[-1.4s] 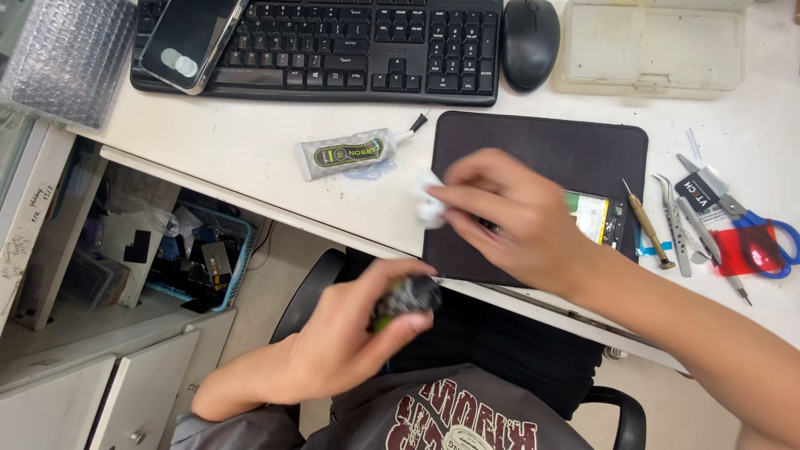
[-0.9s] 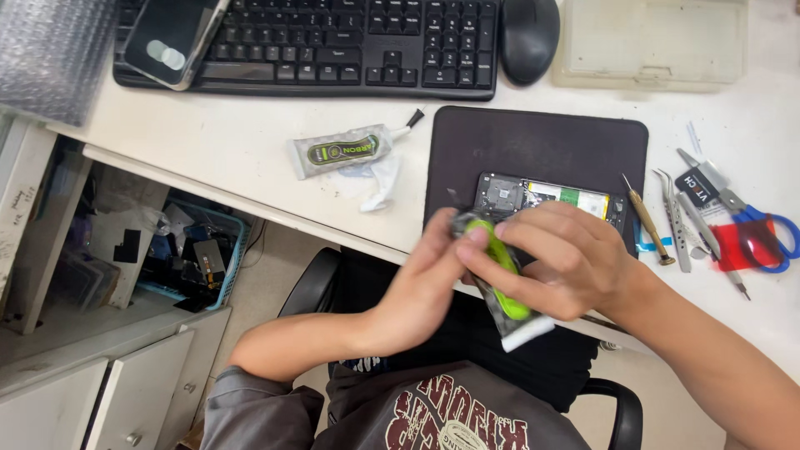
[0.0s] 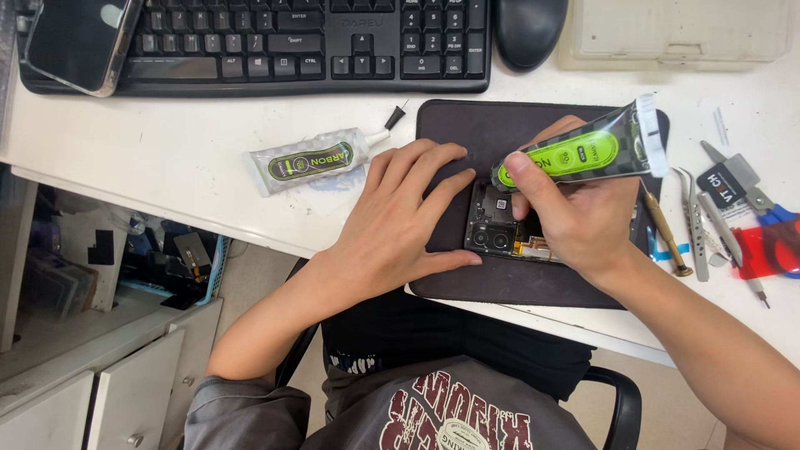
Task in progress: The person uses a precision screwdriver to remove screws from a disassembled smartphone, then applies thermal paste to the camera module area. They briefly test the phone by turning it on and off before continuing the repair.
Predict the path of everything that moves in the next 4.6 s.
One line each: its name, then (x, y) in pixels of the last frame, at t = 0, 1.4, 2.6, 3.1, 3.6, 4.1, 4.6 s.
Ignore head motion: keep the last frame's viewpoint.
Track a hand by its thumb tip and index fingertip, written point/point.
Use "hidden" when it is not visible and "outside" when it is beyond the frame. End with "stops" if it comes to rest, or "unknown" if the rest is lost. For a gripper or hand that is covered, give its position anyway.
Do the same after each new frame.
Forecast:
black and green glue tube: (578, 154) (556, 176) (542, 191) (534, 198) (526, 197) stops
right hand: (512, 161)/(522, 167) (500, 168)/(506, 183) (491, 182)/(500, 196) (486, 188)/(500, 198) (479, 193)/(489, 199) (478, 192)/(490, 196) (477, 200)/(491, 200)

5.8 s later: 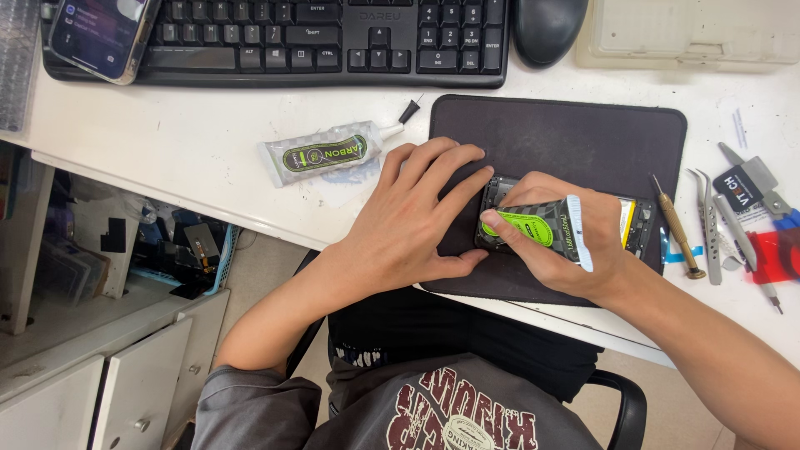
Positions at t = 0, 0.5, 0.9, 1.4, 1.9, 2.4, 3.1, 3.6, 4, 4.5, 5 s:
black and green glue tube: (535, 229) (534, 237) (533, 241) (541, 243) (549, 246) (560, 247) (593, 258) (580, 370) (548, 352) (541, 342) (545, 344)
right hand: (484, 219)/(501, 217) (482, 228)/(497, 223) (484, 233)/(500, 225) (493, 233)/(508, 228) (501, 237)/(517, 232) (514, 237)/(531, 236) (538, 247)/(551, 246) (538, 321)/(577, 309) (521, 304)/(554, 300) (512, 292)/(544, 287) (519, 292)/(549, 289)

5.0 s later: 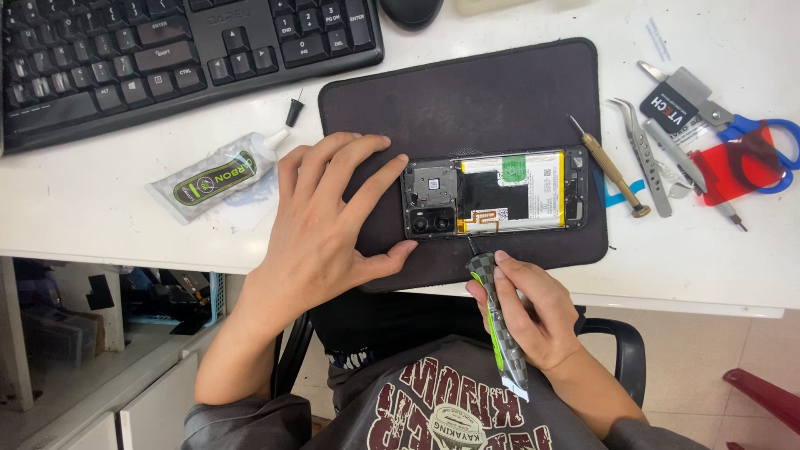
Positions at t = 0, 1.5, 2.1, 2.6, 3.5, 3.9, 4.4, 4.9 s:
black and green glue tube: (500, 324) (532, 320) (545, 317) (562, 315) (588, 310) (589, 309) (605, 312) (666, 299)
right hand: (469, 273)/(490, 266) (507, 269)/(532, 264) (522, 267)/(549, 263) (541, 261)/(569, 257) (562, 242)/(595, 238) (566, 254)/(597, 251) (586, 258)/(612, 260) (627, 252)/(635, 250)

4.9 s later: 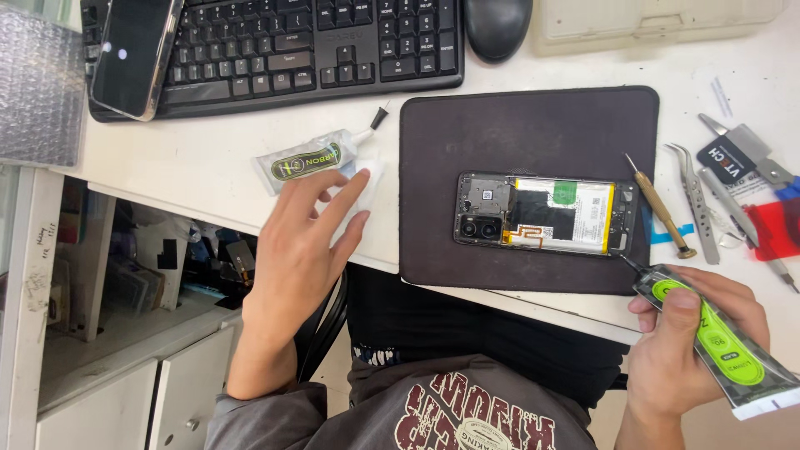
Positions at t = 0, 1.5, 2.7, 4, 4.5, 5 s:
black and green glue tube: (715, 340) (550, 163) (535, 170) (552, 166) (562, 165) (579, 163)
left hand: (354, 212)/(356, 180) (381, 217)/(390, 172) (483, 269)/(474, 206) stops
right hand: (679, 286)/(687, 288) (485, 160)/(493, 168) (475, 159)/(482, 167) (497, 152)/(502, 167) (507, 150)/(513, 167) (521, 148)/(524, 165)

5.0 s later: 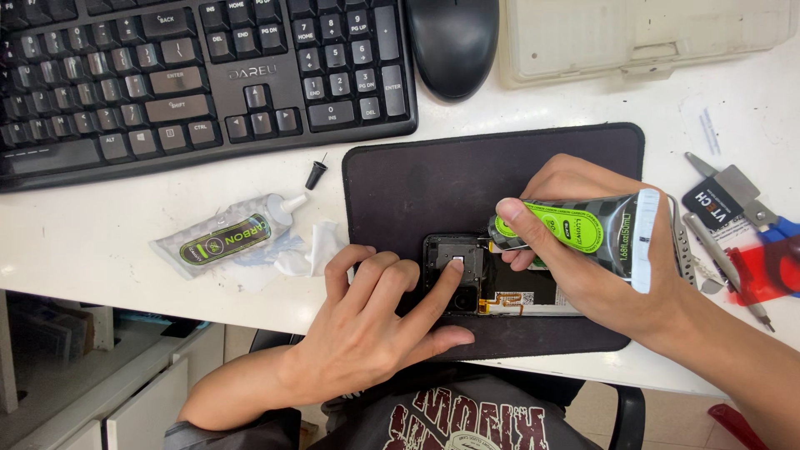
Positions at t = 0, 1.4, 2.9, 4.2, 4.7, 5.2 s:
black and green glue tube: (575, 231) (623, 227) (709, 233) (752, 257) (750, 272) (742, 291)
left hand: (466, 344)/(452, 270) (463, 340)/(452, 267) (468, 331)/(438, 277) stops
right hand: (504, 211)/(508, 227) (550, 205)/(551, 226) (635, 202)/(632, 225) (678, 215)/(674, 232) (678, 231)/(672, 245) (673, 248)/(670, 262)

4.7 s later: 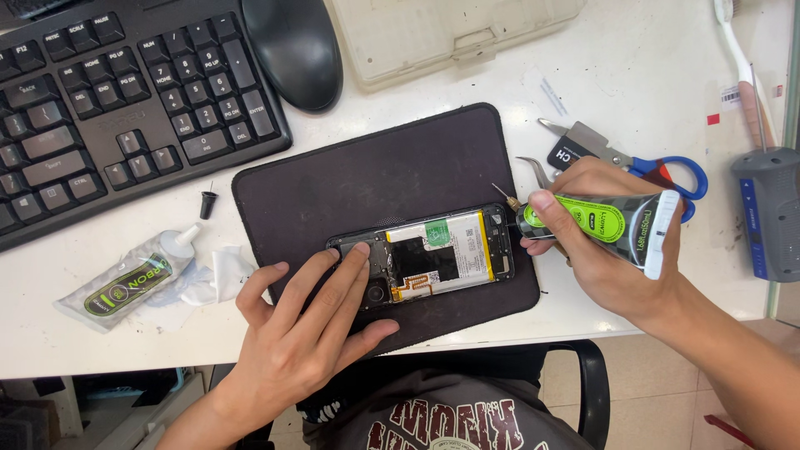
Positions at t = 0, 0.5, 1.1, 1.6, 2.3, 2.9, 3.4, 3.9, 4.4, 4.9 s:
black and green glue tube: (598, 222) (600, 240) (597, 251) (593, 262) (648, 280) (642, 292) (589, 383) (397, 434) (258, 422) (180, 421)
crumpled white tissue: (220, 276) (220, 276) (220, 276) (220, 276) (220, 276) (317, 332) (477, 434) (181, 359) outside outside
small black pin cap: (208, 205) (208, 205) (208, 205) (208, 205) (208, 205) (208, 205) (208, 205) (208, 205) (208, 205) (188, 199)
left hand: (390, 327)/(356, 274) (390, 327)/(356, 273) (389, 326)/(354, 271) (388, 322)/(352, 269) (247, 302)/(210, 276) (295, 349)/(288, 334) (454, 409)/(455, 401) (203, 349)/(194, 324) (208, 423)/(176, 368) (196, 440)/(152, 379)
right hand: (536, 199)/(538, 213) (539, 215)/(543, 228) (537, 229)/(542, 240) (535, 240)/(538, 254) (582, 249)/(575, 252) (591, 276)/(570, 269) (539, 371)/(517, 350) (370, 392)/(360, 393) (255, 406)/(193, 433) (217, 253)/(187, 249)

